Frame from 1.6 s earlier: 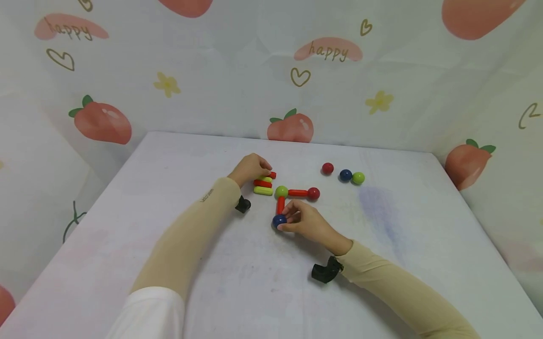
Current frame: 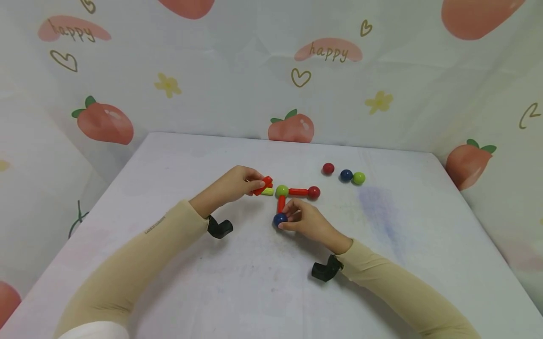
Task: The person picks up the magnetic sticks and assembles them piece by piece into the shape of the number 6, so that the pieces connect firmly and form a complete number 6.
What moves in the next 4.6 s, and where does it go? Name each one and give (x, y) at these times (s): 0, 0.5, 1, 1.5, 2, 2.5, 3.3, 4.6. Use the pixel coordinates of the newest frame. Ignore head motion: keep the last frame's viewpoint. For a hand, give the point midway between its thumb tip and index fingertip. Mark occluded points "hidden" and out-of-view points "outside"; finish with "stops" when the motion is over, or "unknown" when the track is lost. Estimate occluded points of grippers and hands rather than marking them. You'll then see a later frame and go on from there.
red magnetic stick: (263, 186) (264, 211) (268, 230) (275, 234) stops
left hand: (263, 185) (262, 210) (266, 229) (273, 233) (275, 231) (275, 231) (274, 221) (276, 213)
right hand: (278, 221) (278, 219) (278, 217) (278, 214) (278, 214) (277, 213) (278, 214) (300, 192)

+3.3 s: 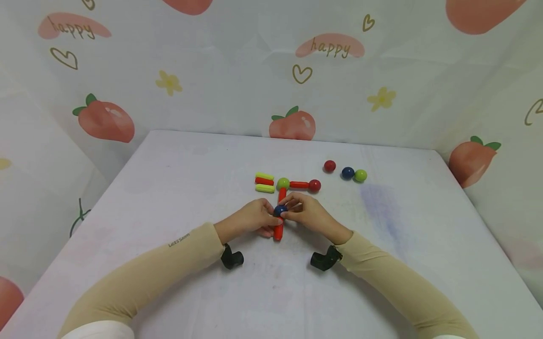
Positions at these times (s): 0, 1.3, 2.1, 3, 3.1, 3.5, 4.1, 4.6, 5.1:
green magnetic ball: (361, 175) (361, 175) (360, 175) (362, 170) (361, 168) (347, 172) (326, 190) (298, 222) (287, 241)
right hand: (279, 212) (301, 190) (358, 174) (360, 168) (359, 166) (346, 170) (323, 189) (295, 222) (285, 242)

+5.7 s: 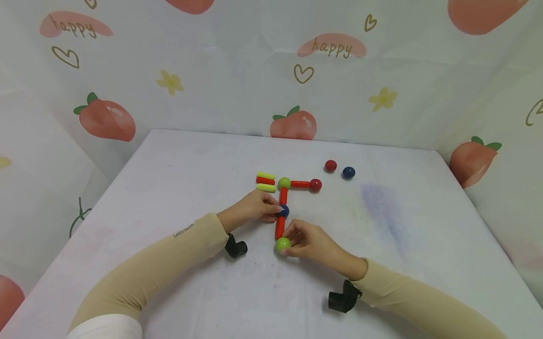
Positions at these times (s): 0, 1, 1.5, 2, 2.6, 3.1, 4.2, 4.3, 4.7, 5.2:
right hand: (281, 249) (276, 248) (276, 248) (277, 248) (282, 232) (288, 196) (318, 177) (318, 178) (314, 183) (314, 184)

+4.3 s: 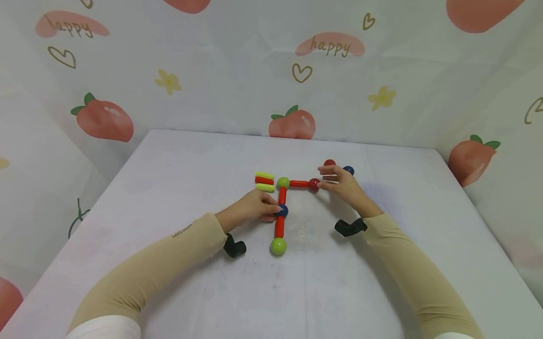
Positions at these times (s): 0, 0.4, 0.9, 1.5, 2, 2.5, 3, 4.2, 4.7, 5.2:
yellow magnetic stick: (264, 175) (264, 175) (264, 175) (264, 175) (265, 175) (265, 174) (264, 170) (285, 229) (288, 233) (294, 233)
left hand: (277, 211) (277, 211) (271, 204) (258, 169) (257, 173) (255, 173) (254, 171) (274, 228) (278, 233) (284, 232)

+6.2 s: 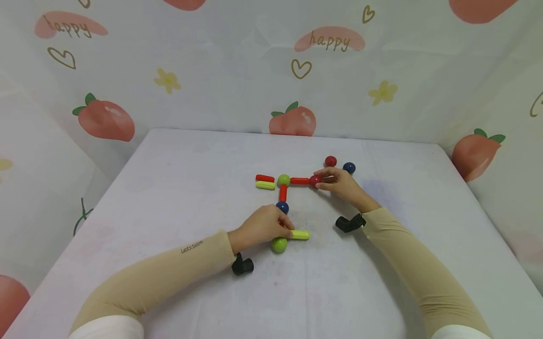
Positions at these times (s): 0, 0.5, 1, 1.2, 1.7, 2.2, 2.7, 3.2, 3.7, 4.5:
yellow magnetic stick: (299, 234) (298, 235) (298, 235) (298, 235) (298, 235) (298, 235) (298, 234) (297, 233) (299, 205) (299, 208)
left hand: (291, 236) (290, 230) (279, 224) stops
right hand: (313, 181) (313, 180) (314, 181) (314, 181) (314, 180) (306, 196) (295, 234) (293, 235) (297, 208) (296, 209)

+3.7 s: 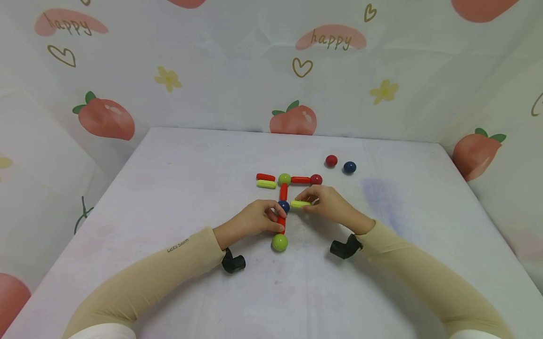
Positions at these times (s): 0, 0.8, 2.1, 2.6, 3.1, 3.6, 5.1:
right hand: (298, 207) (297, 208) (295, 209) (295, 209) (296, 209) (298, 208) (348, 164)

